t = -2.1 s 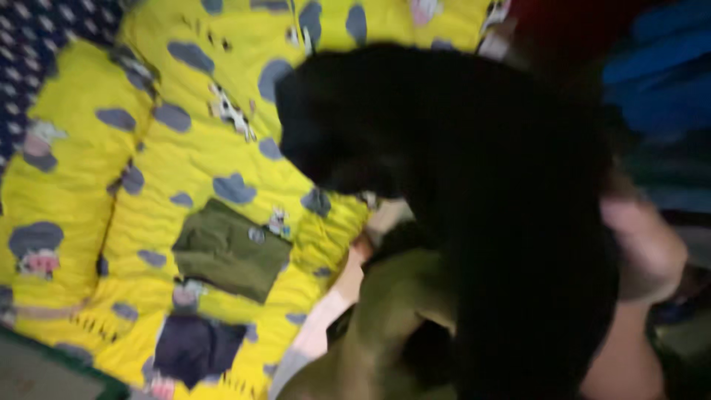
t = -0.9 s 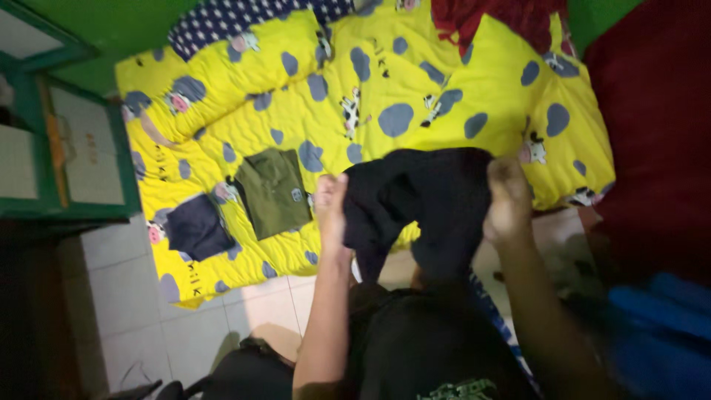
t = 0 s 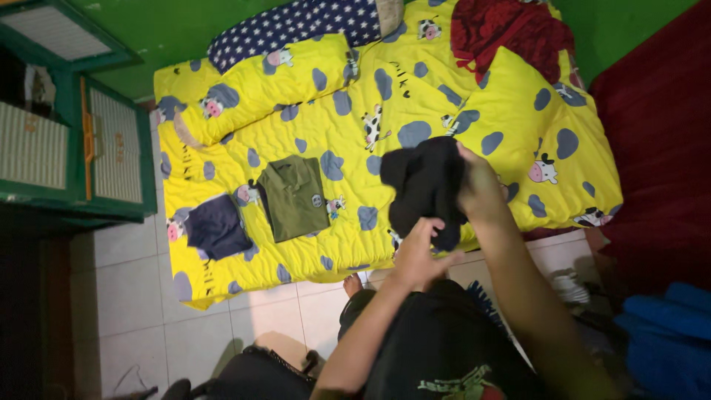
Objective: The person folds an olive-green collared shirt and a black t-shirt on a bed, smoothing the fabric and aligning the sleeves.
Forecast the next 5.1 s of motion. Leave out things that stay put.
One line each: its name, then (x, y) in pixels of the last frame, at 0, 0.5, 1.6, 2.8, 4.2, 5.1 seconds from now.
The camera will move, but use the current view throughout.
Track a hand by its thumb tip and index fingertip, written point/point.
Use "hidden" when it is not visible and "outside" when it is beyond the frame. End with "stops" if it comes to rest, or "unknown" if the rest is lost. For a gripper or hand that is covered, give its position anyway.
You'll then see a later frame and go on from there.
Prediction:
black t-shirt: (427, 187) (407, 203) (399, 237) (357, 237) (424, 220) (405, 224)
left hand: (453, 250)/(438, 223) (419, 213)/(417, 212) (386, 201)/(389, 211) (294, 218)/(306, 215) (449, 250)/(449, 250) (372, 193)/(373, 192)
right hand: (455, 155)/(439, 149) (432, 171)/(424, 160) (417, 199)/(420, 205) (374, 198)/(360, 201) (407, 198)/(392, 198) (387, 208)/(375, 210)

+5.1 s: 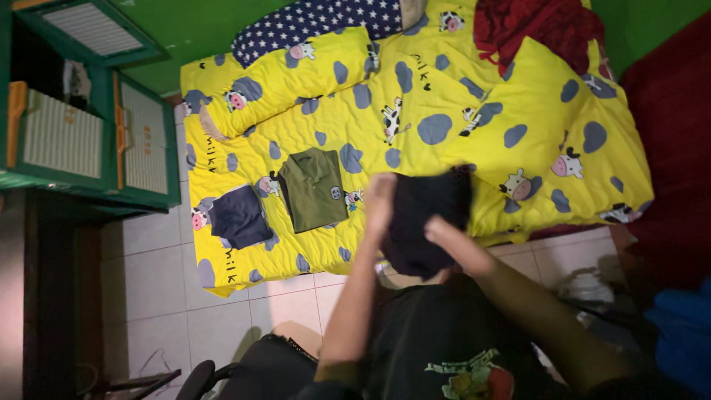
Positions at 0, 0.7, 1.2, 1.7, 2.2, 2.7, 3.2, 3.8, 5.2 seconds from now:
black t-shirt: (424, 213) (419, 170) (443, 164) (457, 148) (359, 210) (420, 208) (441, 213) (433, 217) (408, 184)
left hand: (392, 182)/(393, 181) (369, 206)/(372, 204) (435, 188)/(456, 197) (349, 205)/(359, 201) (393, 185)/(391, 186) (444, 235)/(435, 224) (455, 241)/(444, 233) (481, 288)/(471, 288) (291, 194)/(282, 185)
right hand: (406, 198)/(394, 200) (476, 171)/(457, 151) (528, 137)/(539, 104) outside/(705, 24) (417, 191)/(408, 187) (416, 188)/(407, 183) (439, 193)/(431, 185) (423, 204)/(418, 192) (551, 116)/(551, 111)

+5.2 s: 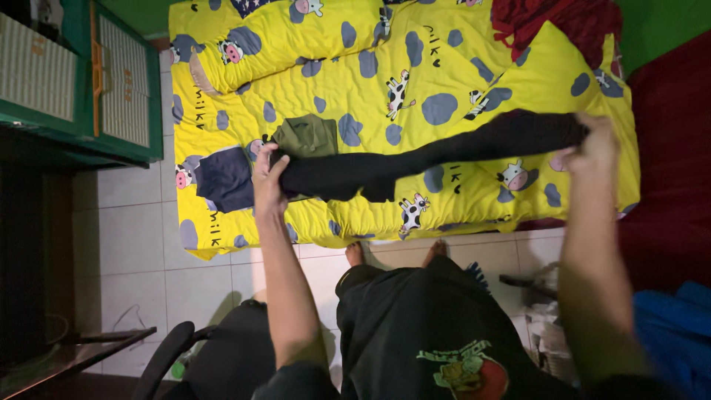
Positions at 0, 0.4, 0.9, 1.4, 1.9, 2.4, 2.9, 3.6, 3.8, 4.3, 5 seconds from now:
black t-shirt: (417, 161) (414, 163) (394, 193) (421, 182) (446, 165) (415, 158) (415, 56) (400, 171) (402, 176) (402, 178) (405, 155)
left hand: (292, 160)/(282, 149) (360, 148)/(361, 143) (387, 183)/(368, 156) (378, 202)/(366, 202) (379, 185)/(374, 185) (305, 124)/(302, 120) (242, 25)/(241, 23) (331, 202)/(329, 207) (335, 210)/(333, 215) (326, 203)/(323, 209) (271, 134)/(271, 131)
right hand: (573, 105)/(573, 99) (509, 119)/(525, 104) (410, 162)/(406, 150) (440, 139)/(430, 129) (502, 102)/(500, 92) (528, 115)/(536, 109) (586, 16)/(589, 6) (479, 191)/(485, 187) (476, 203)/(482, 198) (483, 193)/(489, 192) (531, 126)/(531, 121)

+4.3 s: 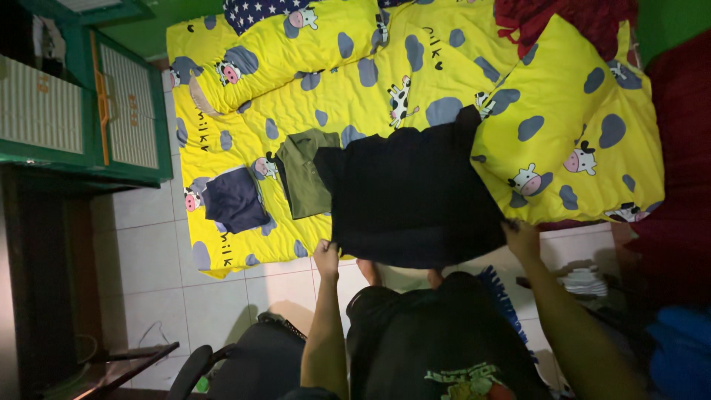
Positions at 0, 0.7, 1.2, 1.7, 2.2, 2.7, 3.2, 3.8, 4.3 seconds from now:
black t-shirt: (411, 194) (412, 172) (406, 131) (395, 68) (394, 165) (397, 166) (395, 165) (396, 160) (397, 157)
left hand: (333, 232)/(331, 238) (272, 169)/(272, 166) (261, 100)/(257, 93) (232, 85)/(227, 75) (319, 217)/(316, 214) (362, 250)/(352, 247) (359, 127)/(360, 118) (361, 109)/(358, 107) (361, 103)/(356, 106)
right hand: (496, 213)/(503, 211) (546, 148)/(546, 142) (563, 37)/(556, 36) (562, 1)/outside (485, 172)/(487, 170) (459, 232)/(461, 230) (393, 117)/(391, 111) (387, 100)/(394, 95) (392, 103)/(397, 99)

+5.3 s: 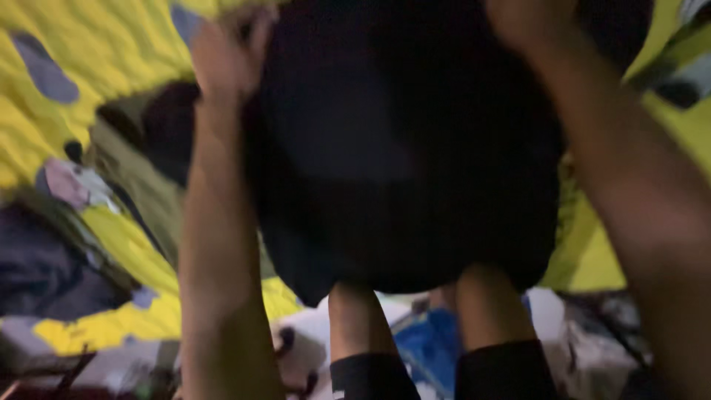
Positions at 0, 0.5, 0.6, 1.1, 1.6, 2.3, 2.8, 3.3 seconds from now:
black t-shirt: (405, 139) (406, 114) (399, 108) (396, 96) (373, 100) (365, 97) (353, 105) (360, 108)
left hand: (273, 21)/(265, 24) outside outside (210, 27)/(195, 26) (182, 69)/(149, 69) (142, 159)/(125, 133) (129, 157)/(96, 149) (185, 161)/(170, 158)

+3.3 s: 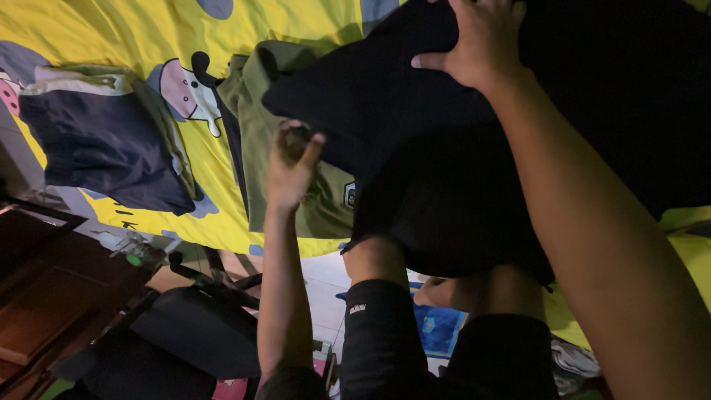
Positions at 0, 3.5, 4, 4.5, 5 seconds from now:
black t-shirt: (467, 133) (437, 145) (456, 169) (434, 207) (455, 187)
left hand: (317, 135)/(301, 125) (281, 167)/(271, 164) (281, 190)/(267, 183) (530, 177)/(528, 114) (594, 178)/(604, 125)

